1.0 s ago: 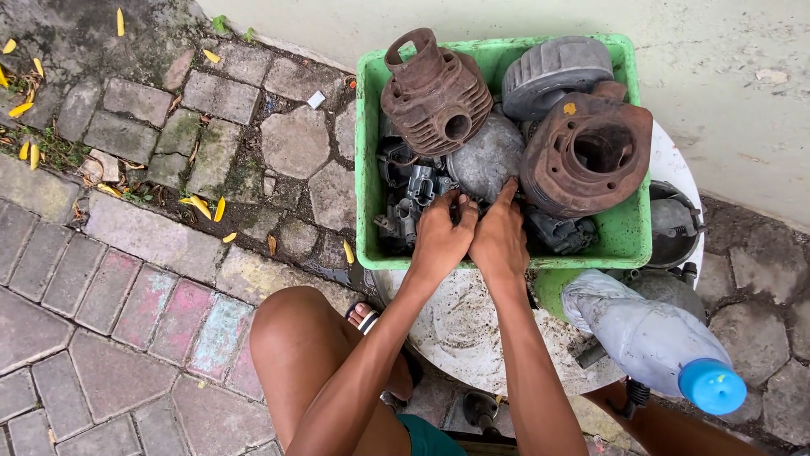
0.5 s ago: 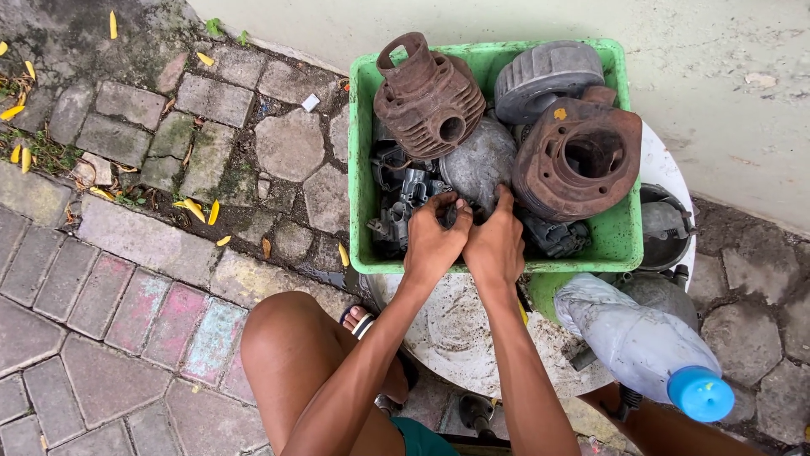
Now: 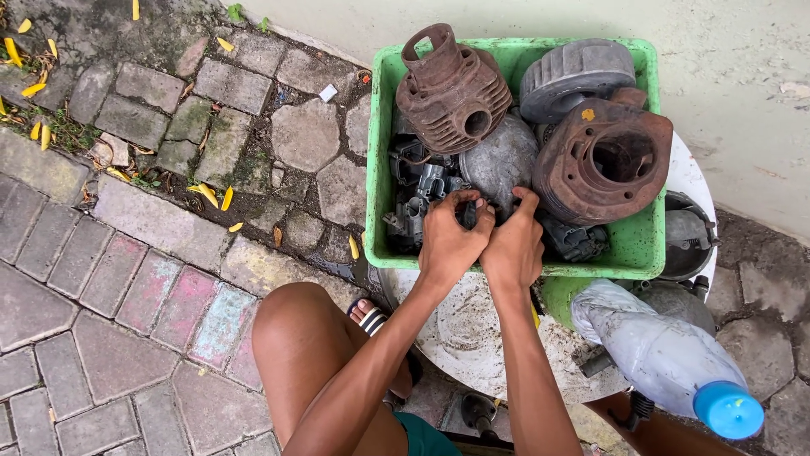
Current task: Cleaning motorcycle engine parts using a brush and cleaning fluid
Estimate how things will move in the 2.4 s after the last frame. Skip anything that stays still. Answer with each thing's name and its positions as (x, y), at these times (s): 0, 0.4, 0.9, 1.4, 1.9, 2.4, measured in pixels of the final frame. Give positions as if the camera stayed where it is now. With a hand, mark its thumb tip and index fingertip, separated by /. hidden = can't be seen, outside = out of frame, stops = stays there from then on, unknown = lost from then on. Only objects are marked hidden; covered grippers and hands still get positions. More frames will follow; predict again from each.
rusty finned engine cylinder with protruding sleeve: (452, 94) (452, 94) (453, 93) (439, 100) (430, 106) (439, 114)
left hand: (487, 204)/(479, 195) (429, 140)/(402, 132) (410, 85)/(432, 104) (390, 93)/(416, 111) (441, 96)/(406, 57) (458, 89)/(446, 58)
right hand: (485, 208)/(517, 193) (468, 187)/(511, 157) (457, 79)/(500, 47) (444, 100)/(489, 54) (405, 162)/(457, 88) (436, 174)/(477, 127)

